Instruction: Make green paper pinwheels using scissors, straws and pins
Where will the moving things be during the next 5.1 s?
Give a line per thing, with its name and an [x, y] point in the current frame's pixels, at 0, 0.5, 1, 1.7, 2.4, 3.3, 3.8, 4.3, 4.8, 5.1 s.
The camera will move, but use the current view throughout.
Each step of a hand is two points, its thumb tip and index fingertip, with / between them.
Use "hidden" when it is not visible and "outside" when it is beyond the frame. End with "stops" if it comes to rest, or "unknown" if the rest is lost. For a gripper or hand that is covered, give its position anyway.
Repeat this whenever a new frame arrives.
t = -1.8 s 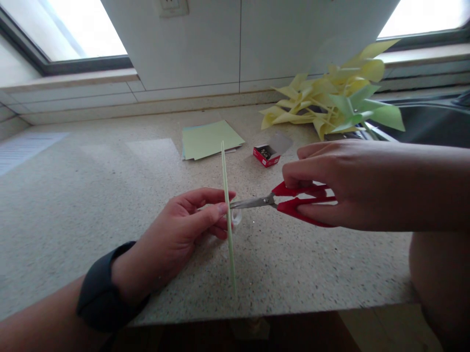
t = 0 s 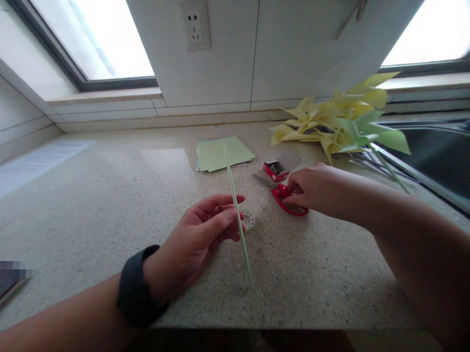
light green straw: [238, 215] [239, 209] [240, 209] [243, 208] [248, 204] [227, 196] [232, 200] [238, 194] [217, 187] [216, 186]
small roll of clear tape: [247, 221] [247, 221] [247, 221] [247, 221] hidden [245, 221] [259, 165] hidden hidden hidden
left hand: [242, 210]/[244, 198] [242, 207]/[244, 194] [251, 224]/[241, 209] [251, 222]/[249, 223] [251, 225]/[259, 225] [232, 205]/[240, 202] [235, 207]/[244, 201] [234, 206]/[243, 200] [209, 192]/[217, 185] [208, 191]/[214, 183]
right hand: [289, 198]/[301, 203] [239, 204]/[241, 209] [239, 206]/[243, 210] [238, 207]/[241, 210] [242, 206]/[249, 216] [251, 226]/[245, 214] [275, 173]/[273, 170] [301, 168]/[301, 168] [290, 177]/[299, 180] [289, 198]/[296, 200]

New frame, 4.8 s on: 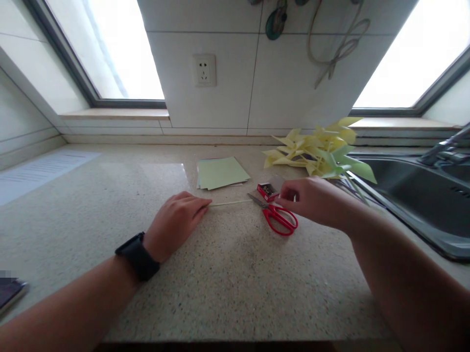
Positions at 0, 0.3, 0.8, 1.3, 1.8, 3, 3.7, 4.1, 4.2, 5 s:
small roll of clear tape: hidden hidden hidden [284, 189] [286, 191] [253, 191] hidden hidden hidden [251, 190]
light green square paper sheet: [222, 172] [222, 172] [222, 172] [222, 172] [222, 172] [222, 172] [220, 172] [221, 172] [221, 174] [222, 210]
left hand: [208, 210]/[215, 203] [207, 208]/[213, 201] [204, 208]/[210, 207] [212, 217]/[217, 213] [210, 216]/[216, 209] [208, 214]/[215, 211] [196, 201]/[204, 201] [195, 198]/[202, 198] [193, 197]/[201, 197] [189, 180]/[223, 202]
right hand: [279, 199]/[286, 202] [278, 218]/[284, 219] [284, 213]/[289, 216] [300, 169]/[303, 177] [291, 196]/[289, 196] [252, 184]/[250, 180] [228, 189]/[229, 183] [229, 183]/[231, 176] [228, 183]/[230, 176] [260, 215]/[253, 214]

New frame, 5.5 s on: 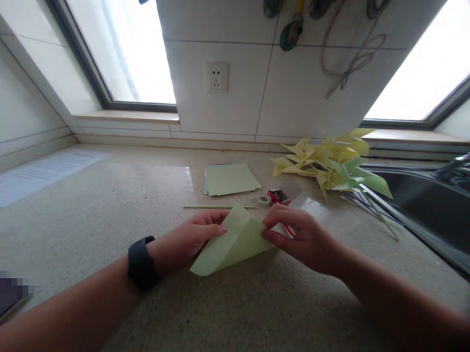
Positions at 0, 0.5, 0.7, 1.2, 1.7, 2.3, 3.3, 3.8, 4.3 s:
light green square paper sheet: [236, 240] [235, 235] [241, 237] [245, 241] [247, 243] [249, 246] [251, 249] [252, 250] [256, 259]
left hand: [232, 230]/[240, 219] [243, 243]/[245, 217] [247, 256]/[249, 220] [251, 260]/[256, 226] [250, 258]/[258, 231] [239, 236]/[243, 220] [240, 240]/[245, 223] [239, 240]/[247, 225] [241, 249]/[252, 232]
right hand: [263, 233]/[264, 236] [257, 226]/[258, 229] [258, 226]/[259, 229] [259, 228]/[262, 229] [262, 229]/[256, 222] [265, 230]/[258, 222] [265, 231]/[258, 225] [267, 234]/[256, 224] [267, 237]/[262, 233]

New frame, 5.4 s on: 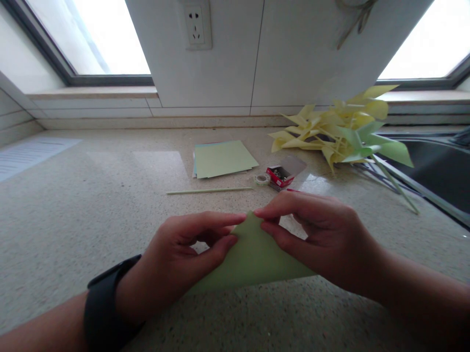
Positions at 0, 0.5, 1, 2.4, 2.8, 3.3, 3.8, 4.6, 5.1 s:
left hand: [232, 240]/[247, 218] [232, 242]/[246, 220] [233, 240]/[247, 219] [228, 245]/[249, 223] [228, 246]/[251, 224] [228, 246]/[251, 225] [228, 245]/[251, 224] [227, 247]/[248, 223] [226, 252]/[252, 231]
right hand: [266, 226]/[259, 222] [266, 225]/[257, 220] [267, 225]/[259, 221] [269, 229]/[261, 225] [269, 229]/[262, 225] [269, 229]/[262, 225] [270, 231]/[263, 226] [270, 229]/[263, 227] [279, 236]/[261, 233]

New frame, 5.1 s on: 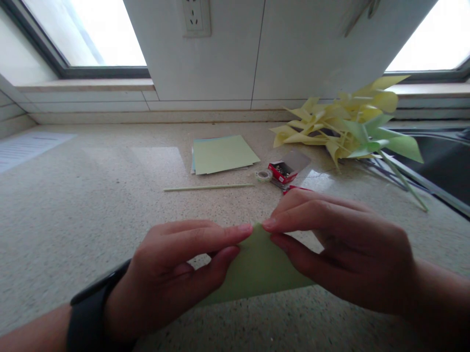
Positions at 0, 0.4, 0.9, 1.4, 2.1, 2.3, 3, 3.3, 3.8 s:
light green square paper sheet: [258, 267] [258, 267] [259, 268] [259, 269] [256, 279] [254, 292] [253, 304] [254, 301] [254, 299]
left hand: [226, 254]/[254, 233] [228, 254]/[256, 231] [229, 253]/[255, 226] [227, 252]/[258, 227] [233, 256]/[252, 223] [240, 252]/[249, 236] [244, 248]/[245, 265] [247, 250]/[249, 260] [247, 252]/[252, 257]
right hand: [284, 238]/[265, 236] [279, 234]/[266, 231] [278, 231]/[266, 232] [277, 232]/[266, 231] [274, 235]/[265, 232] [273, 244]/[264, 243] [269, 255]/[262, 254] stops

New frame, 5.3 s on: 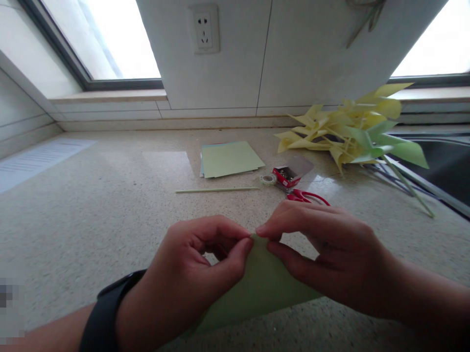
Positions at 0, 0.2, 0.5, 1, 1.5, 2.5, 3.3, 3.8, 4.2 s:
light green square paper sheet: [258, 285] [257, 284] [257, 285] [257, 284] [259, 287] [243, 229] [267, 229] [274, 245] [273, 243]
left hand: [251, 246]/[260, 247] [252, 243]/[261, 245] [252, 245]/[264, 243] [253, 243]/[263, 244] [253, 247]/[265, 250] [222, 197]/[219, 207] [239, 204]/[238, 215] [241, 223]/[235, 238] [241, 226]/[232, 240]
right hand: [277, 245]/[265, 244] [275, 247]/[261, 244] [272, 244]/[260, 240] [273, 245]/[261, 243] [271, 245]/[263, 245] [308, 176]/[290, 176] [271, 206]/[273, 202] [277, 222]/[273, 216] [286, 199]/[285, 206]

